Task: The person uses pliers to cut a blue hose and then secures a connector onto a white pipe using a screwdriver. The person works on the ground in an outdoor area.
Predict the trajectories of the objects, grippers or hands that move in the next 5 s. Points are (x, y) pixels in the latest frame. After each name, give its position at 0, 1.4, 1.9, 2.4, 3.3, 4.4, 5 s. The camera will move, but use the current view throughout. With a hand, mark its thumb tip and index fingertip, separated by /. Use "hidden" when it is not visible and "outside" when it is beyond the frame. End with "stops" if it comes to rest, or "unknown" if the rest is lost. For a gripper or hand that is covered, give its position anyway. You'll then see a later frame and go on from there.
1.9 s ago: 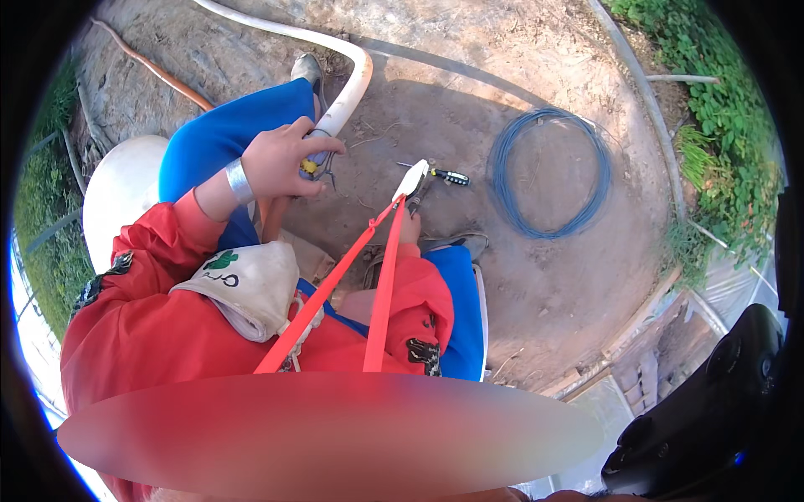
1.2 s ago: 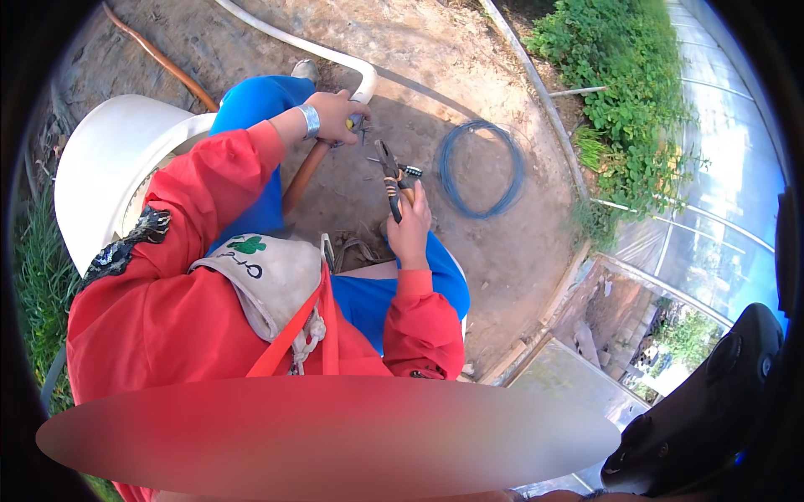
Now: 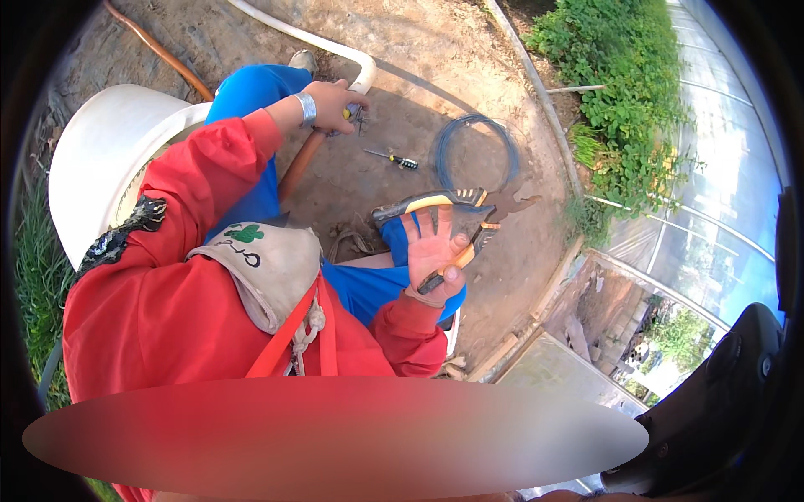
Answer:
pliers with black and orange handles: (475, 216) (487, 253) (381, 160) (376, 153) (371, 153) (391, 171) (384, 151)
right hand: (442, 277)/(460, 244) (446, 262)/(459, 240) (377, 198)/(387, 171) (370, 176)/(379, 167) (372, 185)/(375, 161) (381, 197)/(380, 182) (383, 179)/(384, 165)

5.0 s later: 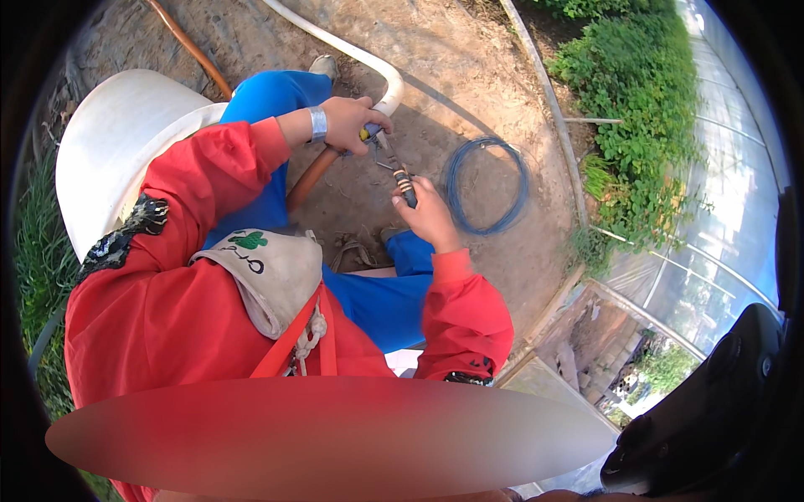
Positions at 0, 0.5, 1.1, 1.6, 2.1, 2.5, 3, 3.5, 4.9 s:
pliers with black and orange handles: (400, 173) (399, 174) (383, 186) (389, 173) (397, 180) (431, 181) (442, 152) (453, 189) (391, 244)
white and orange hose joined by a connector: (371, 129) (366, 132) (370, 126) (368, 125) (364, 135) (372, 125) (376, 127) (378, 133) (340, 166)
left hand: (360, 150)/(386, 130) (359, 152)/(393, 122) (360, 149)/(389, 123) (357, 147)/(387, 122) (356, 155)/(384, 131) (363, 147)/(390, 122) (365, 148)/(392, 123) (366, 153)/(393, 129) (395, 201)/(400, 224)
right hand: (396, 202)/(398, 187) (398, 183)/(390, 196) (371, 204)/(375, 185) (380, 192)/(385, 182) (394, 193)/(388, 204) (428, 199)/(434, 178) (456, 167)/(453, 151) (448, 216)/(443, 192) (371, 221)/(367, 223)

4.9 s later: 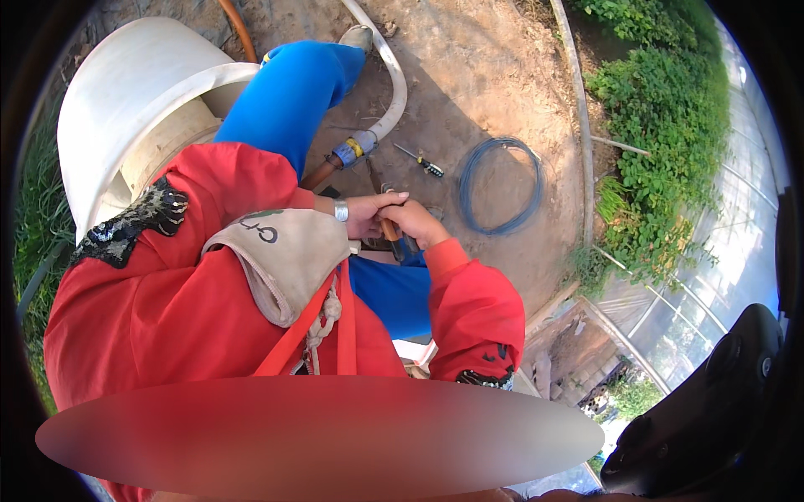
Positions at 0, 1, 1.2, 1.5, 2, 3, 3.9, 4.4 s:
pliers with black and orange handles: (394, 236) (380, 209) (380, 220) (374, 212) (421, 176) (421, 195) (426, 201) (457, 195)
white and orange hose joined by a connector: (356, 147) (360, 144) (391, 158) (391, 158) (391, 158) (376, 143) (389, 135) (384, 128)
left hand: (406, 193)/(407, 217) (355, 174)/(365, 138) (375, 200)/(369, 216) (384, 193)/(396, 205) (436, 180)/(441, 189) (388, 158)/(377, 154) (377, 149)/(376, 144) (387, 133)/(378, 138)
right hand: (378, 209)/(374, 210) (378, 230)/(376, 237) (375, 224)/(367, 234) (381, 214)/(356, 224) (422, 213)/(441, 190) (439, 224)/(447, 200) (435, 242)/(437, 232) (457, 234)/(463, 211)

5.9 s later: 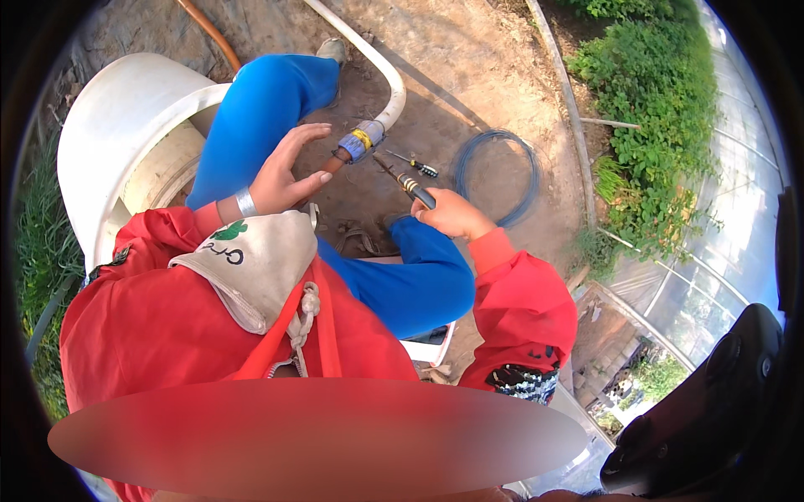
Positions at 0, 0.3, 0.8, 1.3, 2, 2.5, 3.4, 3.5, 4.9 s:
pliers with black and orange handles: (408, 184) (410, 193) (399, 215) (380, 219) (422, 197) (440, 177) (445, 165) (444, 164) (369, 182)
white and orange hose joined by a connector: (361, 139) (361, 139) (356, 159) (350, 155) (377, 115) (380, 116) (376, 115) (375, 113) (380, 127)
left hand: (332, 167)/(322, 117) (379, 94)/(364, 76) (399, 145)/(390, 143) (404, 146)/(405, 133) (427, 95)/(421, 95) (431, 94)/(425, 96) (429, 97)/(422, 97) (428, 97)/(421, 98) (431, 102)/(420, 105)
right hand: (419, 216)/(418, 215) (423, 224)/(421, 218) (407, 245)/(406, 236) (380, 268)/(369, 268) (420, 228)/(433, 199) (451, 195)/(455, 175) (460, 182)/(457, 169) (461, 182)/(457, 168) (323, 210)/(328, 186)

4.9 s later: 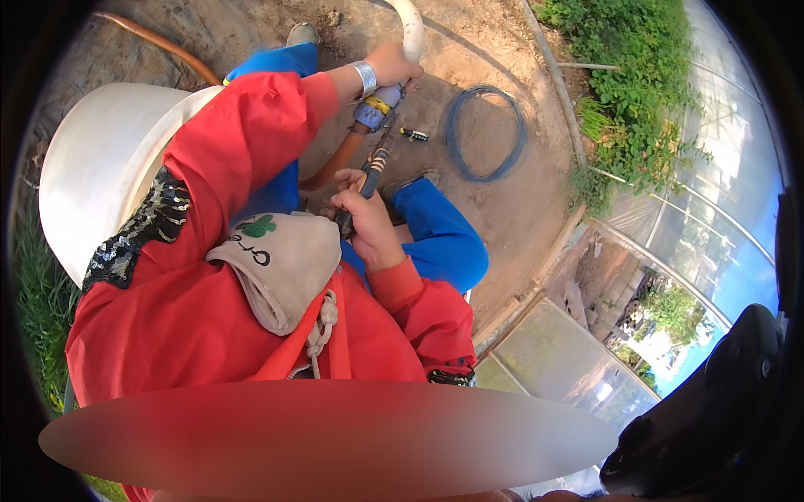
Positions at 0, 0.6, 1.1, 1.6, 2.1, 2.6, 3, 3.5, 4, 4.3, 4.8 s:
pliers with black and orange handles: (377, 163) (454, 154) (447, 134) (444, 138) (448, 131) (440, 167) (443, 150) (420, 168) (447, 142) stops
white and orange hose joined by a connector: (377, 107) (378, 98) (381, 97) (380, 98) (382, 99) (383, 103) (389, 105) (398, 109) stops
left hand: (419, 74)/(409, 78) (419, 70)/(413, 72) (422, 69)/(414, 75) (421, 71)/(413, 76) (422, 72)/(413, 79) (420, 78)/(412, 82) (422, 75)/(413, 84) (430, 68)/(421, 72) (431, 69)/(418, 66) stops
right hand: (337, 199)/(335, 174) (470, 175)/(470, 151) (465, 155)/(467, 130) (462, 160)/(463, 130) (479, 164)/(476, 136) (455, 211)/(443, 182) (464, 187)/(464, 165) (435, 197)/(436, 184) (462, 183)/(464, 171) (461, 181)/(466, 169) (453, 176)/(455, 164)

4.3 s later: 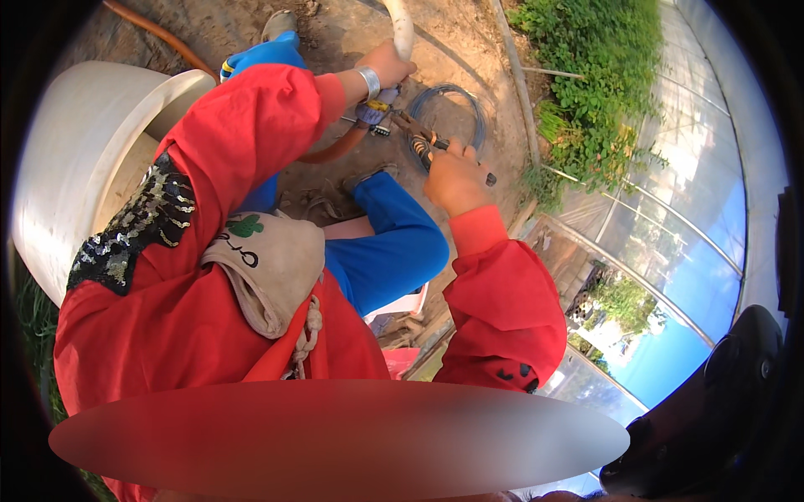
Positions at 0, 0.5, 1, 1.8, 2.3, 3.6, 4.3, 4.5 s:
pliers with black and orange handles: (422, 139) (418, 144) (390, 214) (415, 169) (435, 154) (400, 156) (396, 158) (393, 160)
white and orange hose joined by a connector: (377, 107) (376, 107) (372, 99) (367, 101) (368, 101) (361, 100) stops
right hand: (433, 178)/(436, 168) (425, 174)/(426, 162) (399, 262)/(389, 233) (415, 204)/(423, 181) (410, 177)/(410, 169) (401, 193)/(395, 162) (391, 194)/(389, 164) (388, 197)/(383, 166)

